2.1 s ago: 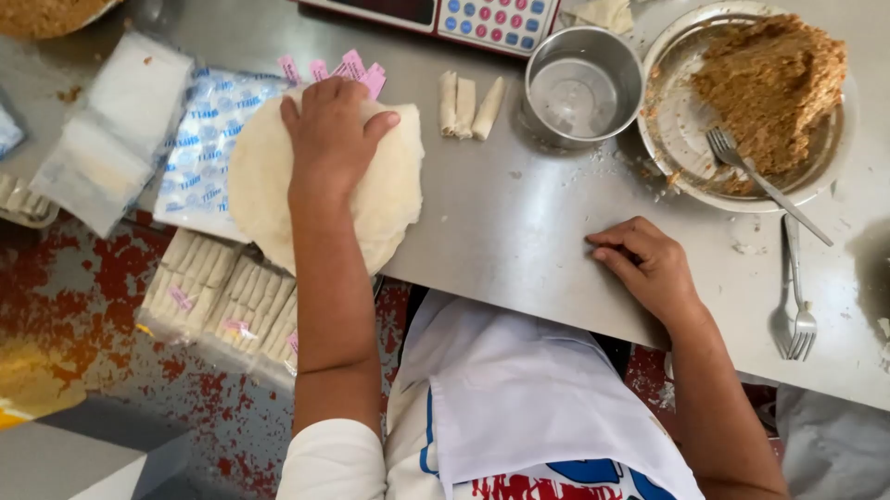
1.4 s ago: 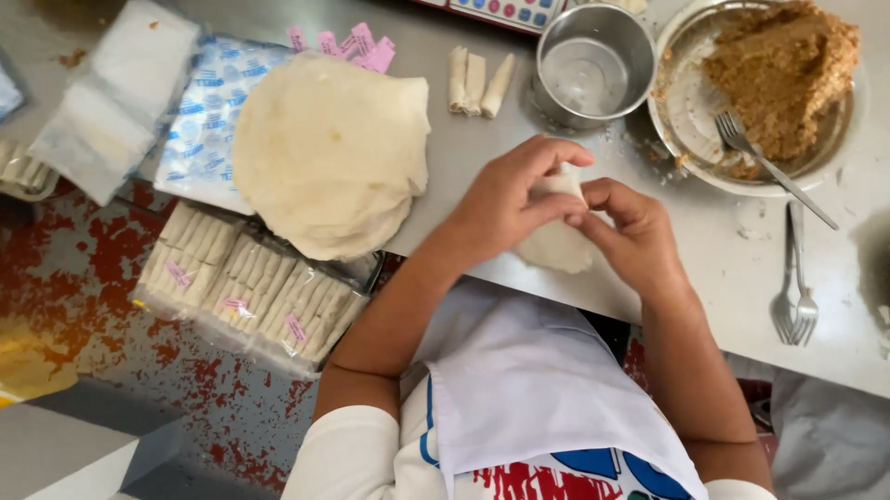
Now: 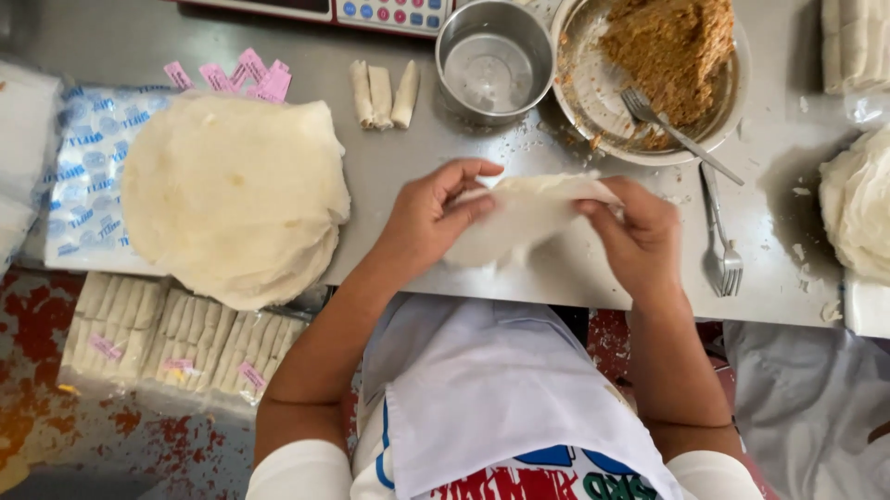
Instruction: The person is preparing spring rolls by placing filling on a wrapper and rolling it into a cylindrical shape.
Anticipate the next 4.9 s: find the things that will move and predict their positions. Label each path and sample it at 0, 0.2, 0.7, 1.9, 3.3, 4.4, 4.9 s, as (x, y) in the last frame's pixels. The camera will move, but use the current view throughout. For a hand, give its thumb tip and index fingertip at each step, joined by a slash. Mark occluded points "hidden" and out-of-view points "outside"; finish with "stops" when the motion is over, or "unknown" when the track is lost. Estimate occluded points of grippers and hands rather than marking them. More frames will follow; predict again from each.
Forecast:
thin round spring roll wrapper: (528, 215) (521, 197) (504, 224) stops
metal fork: (680, 136) (680, 136) (680, 136) (679, 126) (667, 150) (561, 258) (689, 133)
left hand: (490, 206)/(494, 167) (470, 223)/(501, 209) (508, 267)/(512, 265) (499, 285)/(515, 262) (510, 286)/(515, 241) (516, 287)/(472, 221) (504, 257)/(495, 254)
right hand: (579, 205)/(580, 194) (584, 237)/(562, 234) (494, 123)/(498, 86) (690, 129)/(703, 139) (696, 163)/(669, 150) (605, 275)/(579, 268) (721, 155)/(702, 138)

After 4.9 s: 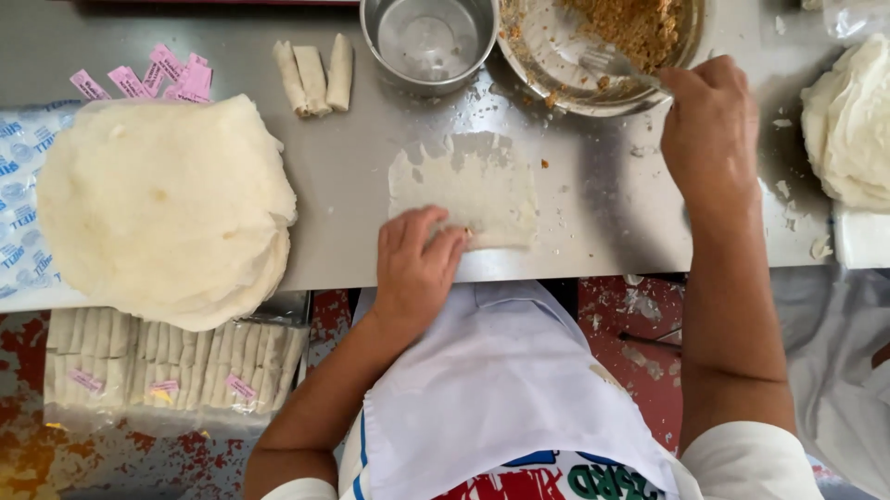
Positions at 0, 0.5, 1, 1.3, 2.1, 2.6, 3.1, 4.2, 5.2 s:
thin round spring roll wrapper: (463, 197) (460, 193) (462, 186) (461, 185) (458, 175) (458, 183) (457, 183) (456, 174) (462, 146)
left hand: (466, 238)/(456, 236) (465, 223)/(471, 199) (456, 212)/(461, 199) (461, 218)/(468, 207) (453, 222)/(459, 209) (469, 228)/(468, 205) (445, 234)/(445, 199) (439, 179)/(448, 182) (447, 150)/(450, 149)
right hand: (686, 97)/(664, 81) (471, 229)/(473, 212) (496, 220)/(490, 210) (501, 207)/(511, 199) (488, 216)/(464, 184) (461, 163)/(437, 122) (474, 217)/(472, 166) (466, 179)/(469, 172) (469, 144)/(469, 144)

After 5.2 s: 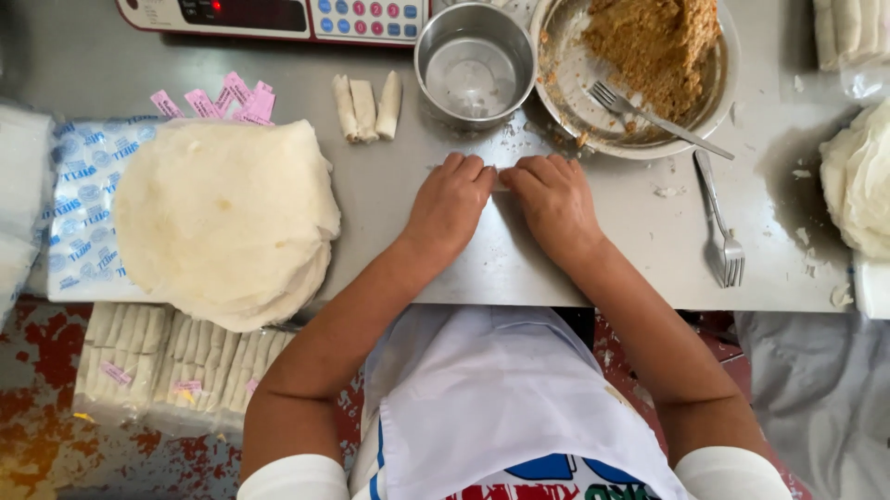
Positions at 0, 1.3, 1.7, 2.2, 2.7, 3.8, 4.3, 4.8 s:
thin round spring roll wrapper: (498, 181) (371, 105) stops
thin round spring roll wrapper: hidden hidden hidden (242, 186) (499, 227) (489, 232) (497, 231) (538, 206)
left hand: (482, 183)/(485, 182) (390, 126)/(361, 97) (315, 160)/(296, 138) (232, 165)/(224, 129) (425, 190)/(467, 165) (517, 305)/(501, 265) (516, 269)/(520, 265) (494, 209)/(495, 175)
right hand: (505, 179)/(505, 179) (443, 264)/(456, 202) (440, 259)/(453, 200) (441, 260)/(454, 204) (539, 203)/(546, 200) (609, 173)/(608, 161) (571, 219)/(544, 202) (601, 204)/(619, 195)

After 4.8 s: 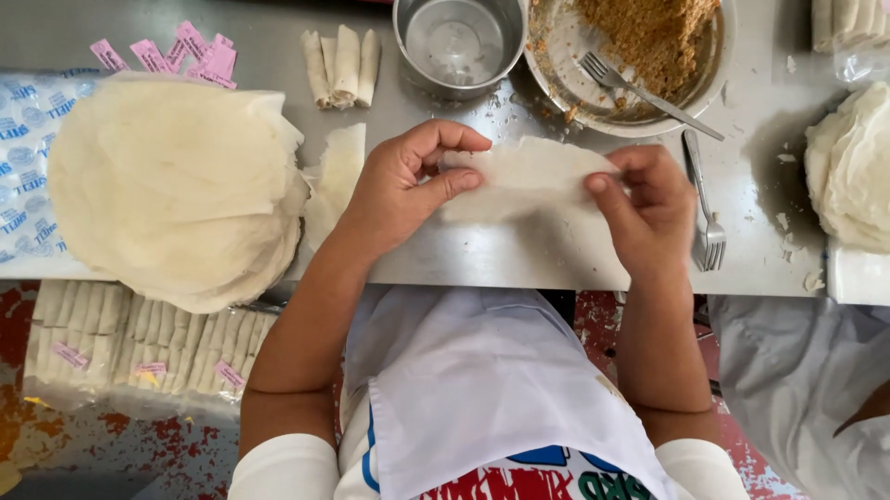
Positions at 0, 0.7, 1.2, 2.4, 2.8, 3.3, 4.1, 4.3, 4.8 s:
metal fork: (648, 96) (648, 96) (648, 96) (648, 96) (648, 96) (648, 96) (700, 74) (764, 23) (714, 85)
thin round spring roll wrapper: (526, 181) (490, 227) (462, 209) stops
left hand: (479, 181)/(481, 144) (490, 251)/(491, 218) (450, 178)/(448, 148) (473, 279)/(474, 265) (508, 221)/(513, 169) (563, 164)/(622, 107) (522, 140)/(586, 78) (522, 226)/(535, 149) (480, 286)/(486, 244)
right hand: (591, 180)/(610, 171) (466, 95)/(469, 59) (476, 227)/(480, 154) (557, 165)/(559, 166) (652, 132)/(614, 77) (627, 125)/(633, 120) (733, 100)/(718, 81) (784, 75)/(781, 42) (729, 113)/(714, 81)

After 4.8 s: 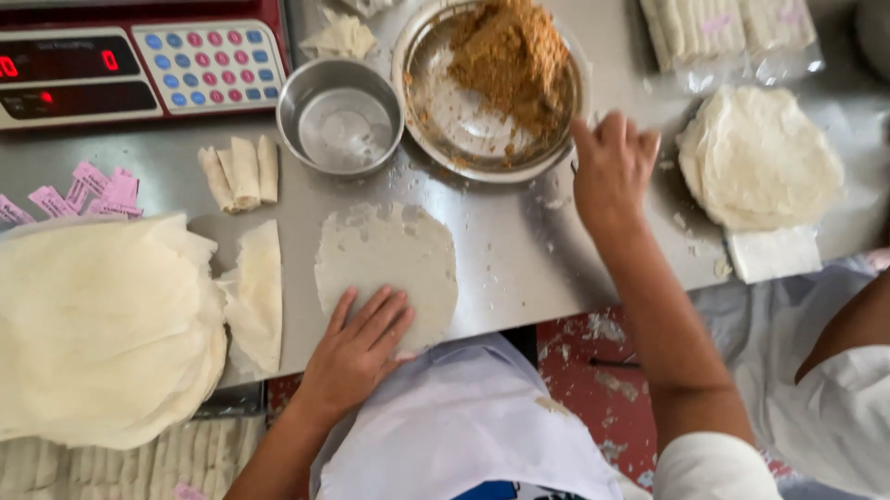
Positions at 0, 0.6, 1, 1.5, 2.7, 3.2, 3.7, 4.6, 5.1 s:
metal fork: (578, 128) (562, 101) (561, 135) (459, 254) (533, 155) stops
thin round spring roll wrapper: (387, 276) (387, 276) (387, 276) (387, 276) (388, 251) (385, 259) (384, 253) (380, 248) (378, 266)
left hand: (416, 353)/(411, 311) (404, 335)/(406, 323) (397, 339)/(401, 315) (396, 347)/(399, 341) (386, 254)/(381, 237) (397, 296)/(404, 282) (398, 282)/(401, 266) (406, 289)/(395, 261) (390, 298)/(399, 284)
right hand: (599, 148)/(578, 125) (588, 123)/(562, 106) (592, 133)/(564, 129) (499, 261)/(487, 271) (450, 237)/(447, 235) (422, 286)/(422, 269) (420, 264)/(427, 255) (416, 252)/(386, 234) (338, 170)/(363, 176)

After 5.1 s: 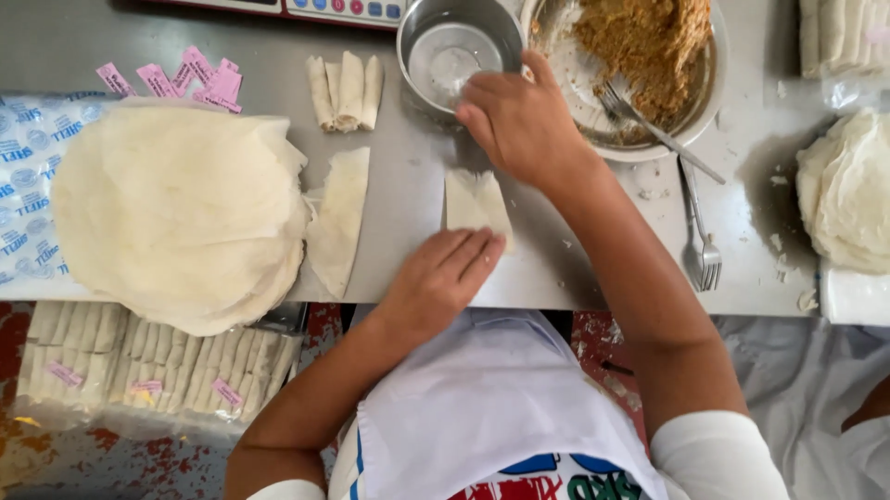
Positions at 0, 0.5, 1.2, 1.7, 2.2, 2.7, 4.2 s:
left hand: (486, 250)/(498, 238) (484, 269)/(493, 253) (462, 285)/(467, 245) (474, 247)/(478, 240) (465, 233)/(465, 237) (464, 223)/(469, 209) (457, 219)/(484, 174)
right hand: (462, 105)/(477, 119) (476, 244)/(453, 186) (494, 257)/(491, 199) (491, 237)/(495, 232) (483, 235)/(487, 228) (491, 222)/(487, 212) (488, 237)/(491, 199)

